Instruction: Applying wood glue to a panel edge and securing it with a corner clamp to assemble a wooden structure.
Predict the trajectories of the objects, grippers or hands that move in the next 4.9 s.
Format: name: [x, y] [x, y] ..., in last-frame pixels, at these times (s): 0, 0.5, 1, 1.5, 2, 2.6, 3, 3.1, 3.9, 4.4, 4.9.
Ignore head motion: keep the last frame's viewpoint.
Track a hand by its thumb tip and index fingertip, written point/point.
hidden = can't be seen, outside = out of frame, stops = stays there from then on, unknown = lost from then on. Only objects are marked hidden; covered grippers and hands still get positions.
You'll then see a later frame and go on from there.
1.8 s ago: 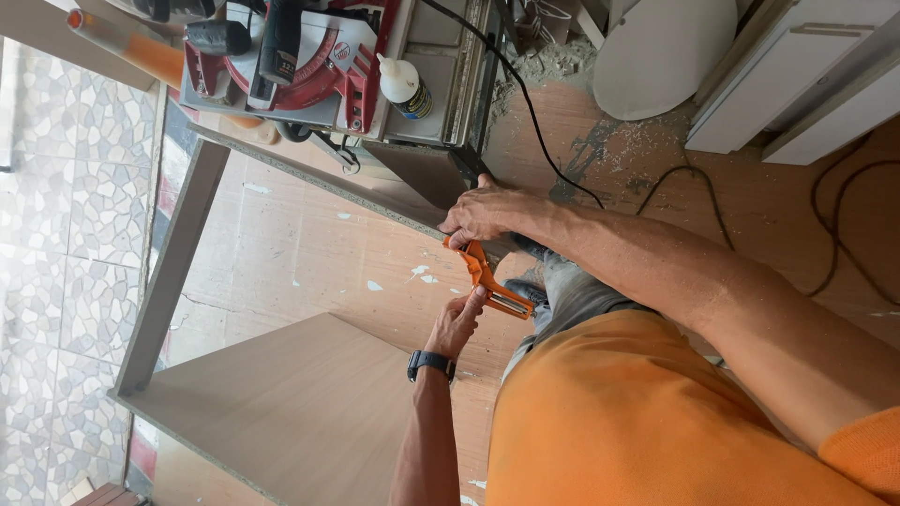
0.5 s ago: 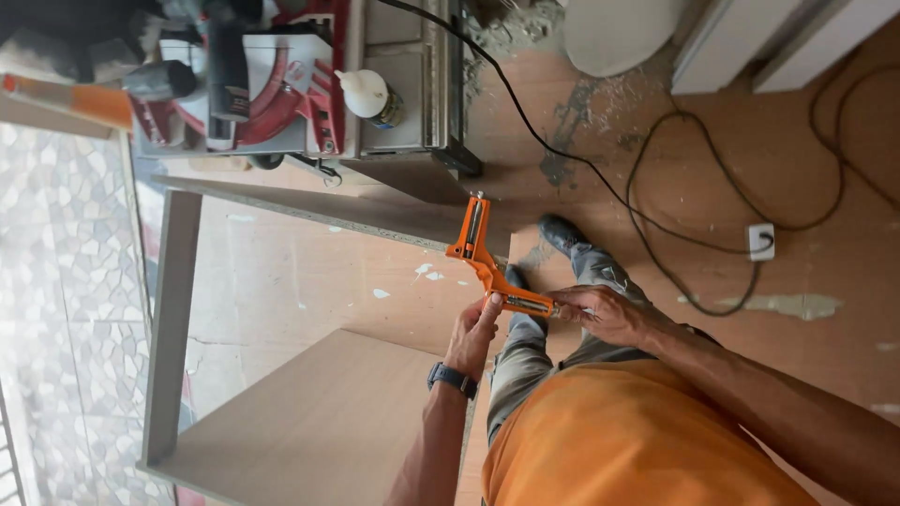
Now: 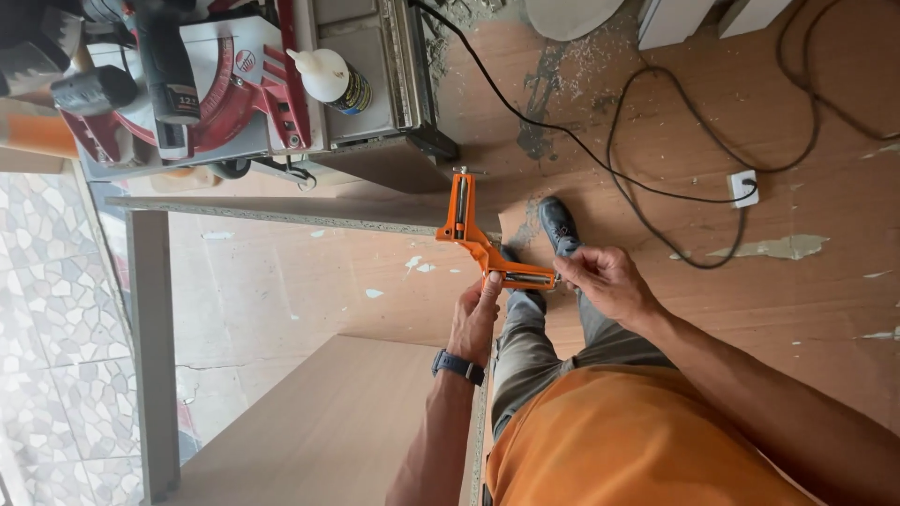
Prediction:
orange corner clamp: [480, 249] [482, 247] [482, 246] [480, 246] [477, 246] [480, 242] [480, 244] [479, 243] [476, 238] [471, 242] [480, 220]
left hand: [496, 272]/[502, 293] [496, 272]/[506, 285] [497, 270]/[508, 277] [496, 275]/[501, 273] [508, 274]/[486, 243] [539, 297]/[500, 233] [502, 292]/[500, 238] [501, 294]/[499, 239] [498, 291]/[498, 235] [501, 283]/[490, 236] [495, 253]/[499, 220]
right hand: [558, 260]/[559, 278] [558, 277]/[549, 283] [558, 268]/[557, 300] [554, 299]/[553, 255] [550, 296]/[550, 257] [552, 287]/[547, 268] [550, 289]/[549, 272] [550, 291]/[550, 267] [554, 279]/[551, 256] [458, 225]/[418, 203] [522, 208]/[542, 199]

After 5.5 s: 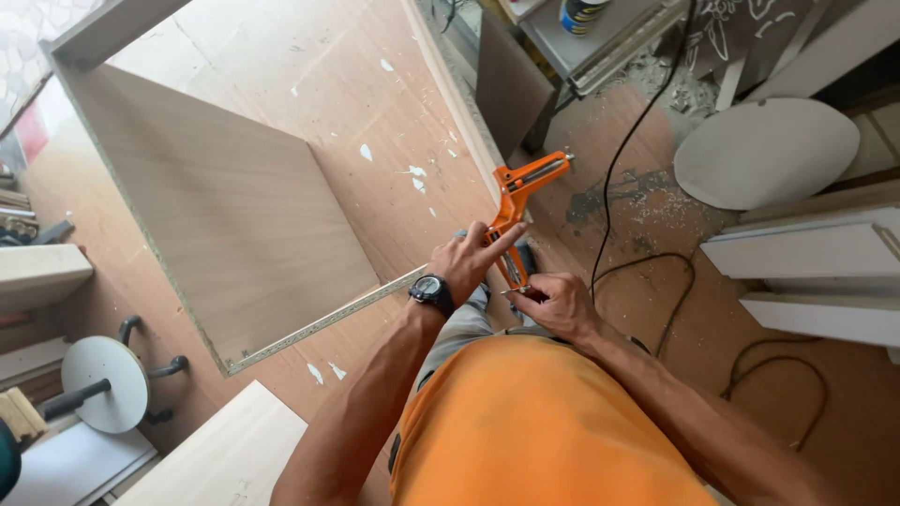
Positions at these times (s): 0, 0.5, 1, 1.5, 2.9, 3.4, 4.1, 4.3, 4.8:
left hand: [482, 252]/[523, 225] [480, 255]/[525, 224] [511, 236]/[508, 226] [504, 236]/[507, 231] [506, 235]/[505, 237] [505, 233]/[505, 233] [522, 205]/[508, 232] stops
right hand: [506, 292]/[533, 303] [512, 292]/[534, 305] [526, 284]/[510, 303] [532, 282]/[503, 301] [545, 273]/[509, 299] [540, 274]/[516, 298] [515, 292]/[536, 298] [515, 296]/[535, 302] [514, 291]/[516, 307]

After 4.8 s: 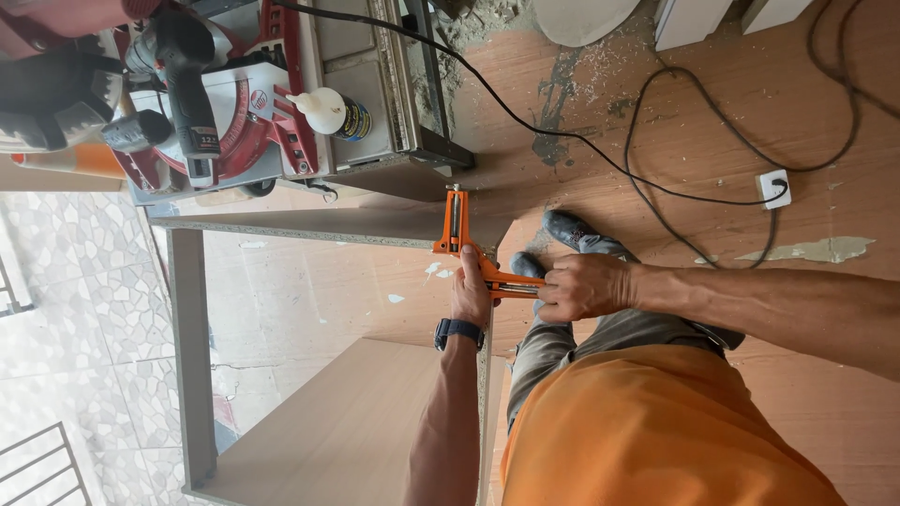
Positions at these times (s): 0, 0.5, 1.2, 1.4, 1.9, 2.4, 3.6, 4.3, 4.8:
right hand: [547, 295]/[561, 304] [548, 308]/[560, 300] [556, 287]/[553, 279] [561, 278]/[550, 272] [526, 260]/[490, 236] [523, 258]/[495, 239] [566, 294]/[560, 279] [547, 278]/[555, 319] [543, 329]/[557, 289]

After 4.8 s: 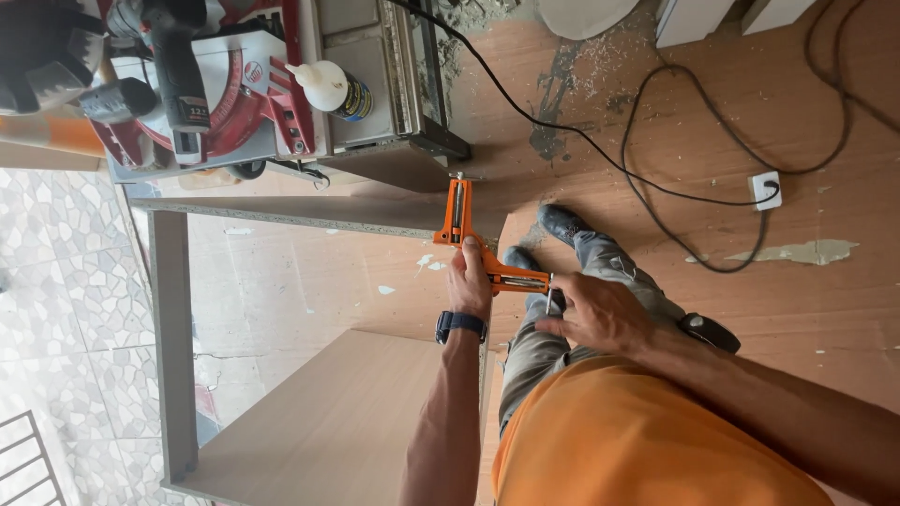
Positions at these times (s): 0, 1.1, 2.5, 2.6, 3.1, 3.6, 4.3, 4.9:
orange corner clamp: [480, 253] [477, 248] [466, 247] [465, 246] [470, 250] [471, 238] [459, 235] [482, 271]
left hand: [469, 237]/[486, 262] [469, 236]/[485, 261] [466, 236]/[471, 256] [465, 235]/[471, 255] [463, 240]/[472, 264] [508, 240]/[482, 264] [502, 248]/[471, 255] [491, 439]/[481, 442]
right hand: [541, 324]/[557, 283] [550, 312]/[555, 266] [482, 241]/[483, 235] [486, 243]/[484, 235] [556, 217]/[546, 211] [595, 120]/[583, 123] [543, 149]/[534, 154] [502, 262]/[429, 251]

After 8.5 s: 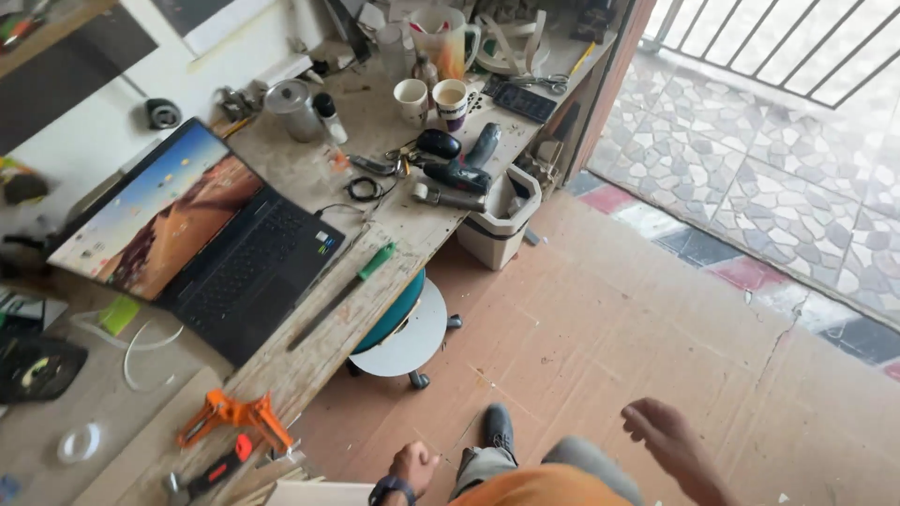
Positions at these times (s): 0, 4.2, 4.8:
right hand: [628, 411]/[623, 422] [478, 99]/[496, 94] [542, 57]/[540, 62]

